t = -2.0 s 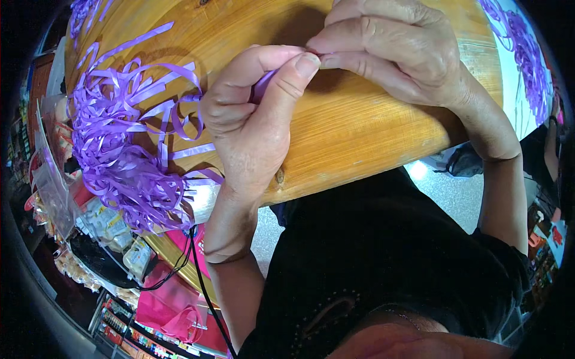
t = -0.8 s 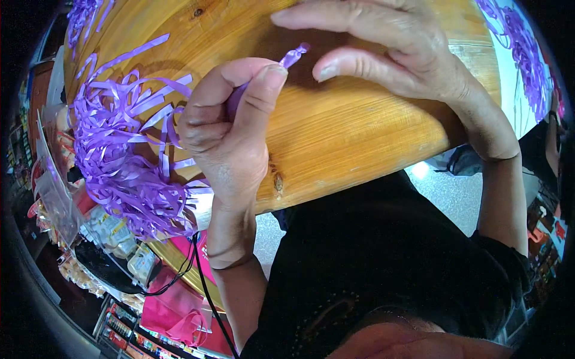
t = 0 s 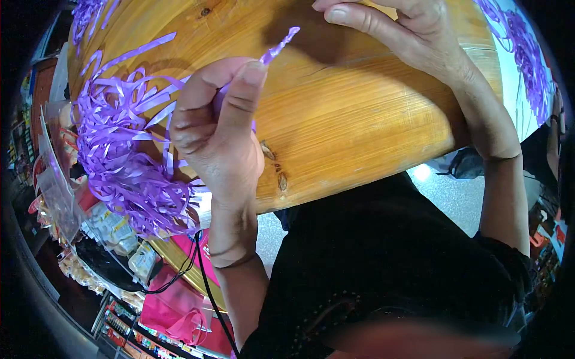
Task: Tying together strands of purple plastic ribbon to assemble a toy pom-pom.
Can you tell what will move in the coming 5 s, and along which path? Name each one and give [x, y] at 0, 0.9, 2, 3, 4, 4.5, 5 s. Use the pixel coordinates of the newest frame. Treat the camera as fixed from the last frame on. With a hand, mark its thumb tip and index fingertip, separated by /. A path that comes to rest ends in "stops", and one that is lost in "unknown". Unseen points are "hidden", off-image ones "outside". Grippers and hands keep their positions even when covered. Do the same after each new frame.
purple ribbon strand: [268, 57] [254, 112] [351, 39] [238, 97] [244, 91] [241, 104] [239, 101]
left hand: [255, 74]/[246, 69] [48, 217]/[48, 180] [297, 53]/[291, 54] [197, 27]/[196, 21] [220, 9]/[222, 4] [214, 28]/[216, 23] [235, 27]/[236, 25]
right hand: [335, 20]/[329, 7] [414, 46]/[388, 28] [426, 36]/[414, 26] unknown

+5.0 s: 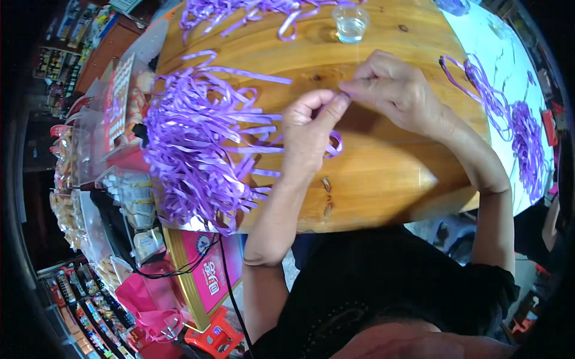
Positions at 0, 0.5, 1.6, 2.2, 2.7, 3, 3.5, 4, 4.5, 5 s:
purple ribbon strand: [333, 142] [332, 142] [337, 136] [347, 138] [339, 142] [340, 144] [340, 141] [341, 140] [353, 98] [351, 96]
left hand: [345, 100]/[344, 99] [342, 101]/[346, 100] [338, 95]/[335, 89] [353, 101]/[347, 92] [344, 100]/[344, 97] [345, 102]/[345, 101] [345, 101]/[341, 93] [346, 100]/[341, 94] stops
right hand: [362, 100]/[348, 86] [372, 108]/[354, 87] [359, 97]/[345, 83] [364, 98]/[358, 91] [363, 108]/[354, 96] [370, 115]/[363, 105] [370, 108]/[371, 97] [370, 101]/[368, 98] [366, 99]/[360, 99] [370, 105]/[369, 95]

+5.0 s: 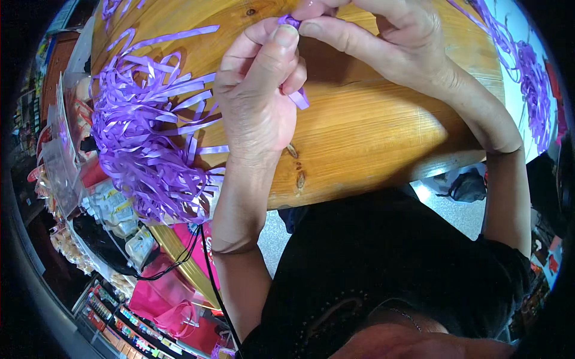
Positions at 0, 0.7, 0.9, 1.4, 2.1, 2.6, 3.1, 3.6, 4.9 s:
purple ribbon strand: [289, 22] [294, 31] [298, 30] [293, 31] [295, 31] [290, 30] [312, 26] [303, 26] [300, 32]
left hand: [284, 34]/[283, 26] [294, 40]/[295, 28] [290, 39]/[297, 32] [284, 37]/[289, 33] [282, 35]/[288, 32] [286, 37]/[288, 31] [296, 39]/[302, 29] [291, 40]/[290, 29] [286, 35]/[286, 32]
right hand: [326, 31]/[320, 14] [327, 31]/[328, 27] [331, 32]/[327, 29] [323, 28]/[316, 19] [323, 31]/[308, 12] [322, 36]/[314, 19] [329, 15]/[326, 12] [349, 21]/outside [328, 33]/[318, 13]

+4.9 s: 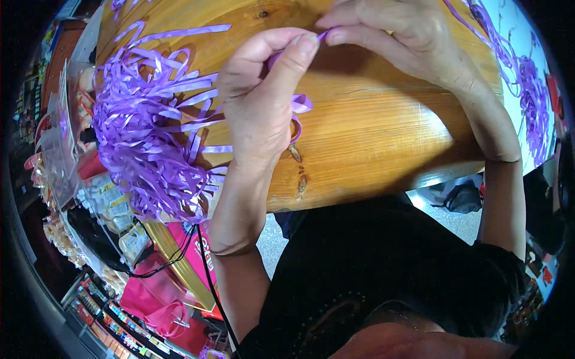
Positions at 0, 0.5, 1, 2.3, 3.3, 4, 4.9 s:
purple ribbon strand: [320, 37] [338, 9] [410, 109] [405, 110] [353, 87] [331, 220] [351, 177]
left hand: [305, 39]/[304, 36] [270, 54]/[272, 50] [305, 136]/[301, 120] [171, 211]/[164, 203] [110, 218]/[120, 206] [244, 215]/[265, 196] [324, 163]/[340, 168]

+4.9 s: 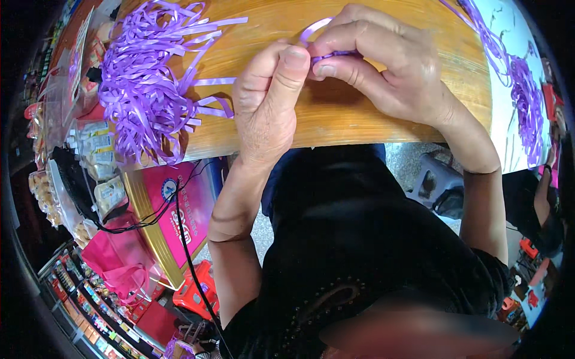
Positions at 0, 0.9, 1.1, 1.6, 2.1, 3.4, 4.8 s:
purple ribbon strand: [319, 57] [318, 44] [318, 50] [314, 40] [320, 38] [320, 36] [313, 33]
left hand: [295, 48]/[313, 68] [297, 55]/[294, 47] [300, 57]/[295, 46] [309, 52]/[303, 40] [308, 46]/[298, 31] [314, 53]/[312, 41] [305, 49]/[295, 37]
right hand: [327, 78]/[325, 58] [344, 42]/[319, 3] [342, 41]/[327, 10] [333, 35]/[322, 16] [345, 36]/[338, 14] [340, 41]/[328, 19] [337, 44]/[321, 24]

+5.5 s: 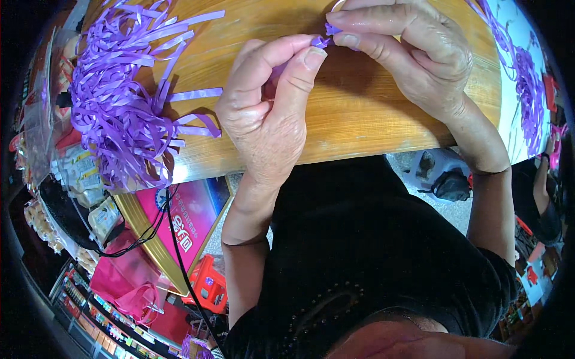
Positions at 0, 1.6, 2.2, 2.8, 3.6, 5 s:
purple ribbon strand: [324, 39] [330, 49] [331, 50] [339, 54] [334, 50] [329, 43]
left hand: [313, 58]/[306, 41] [323, 62]/[314, 49] [323, 62]/[313, 49] [324, 67]/[322, 54] [322, 66]/[313, 51] [319, 66]/[312, 54]
right hand: [354, 42]/[346, 19] [367, 69]/[354, 50] [361, 58]/[349, 45] [371, 61]/[367, 38] [356, 61]/[339, 29] [362, 56]/[339, 23]

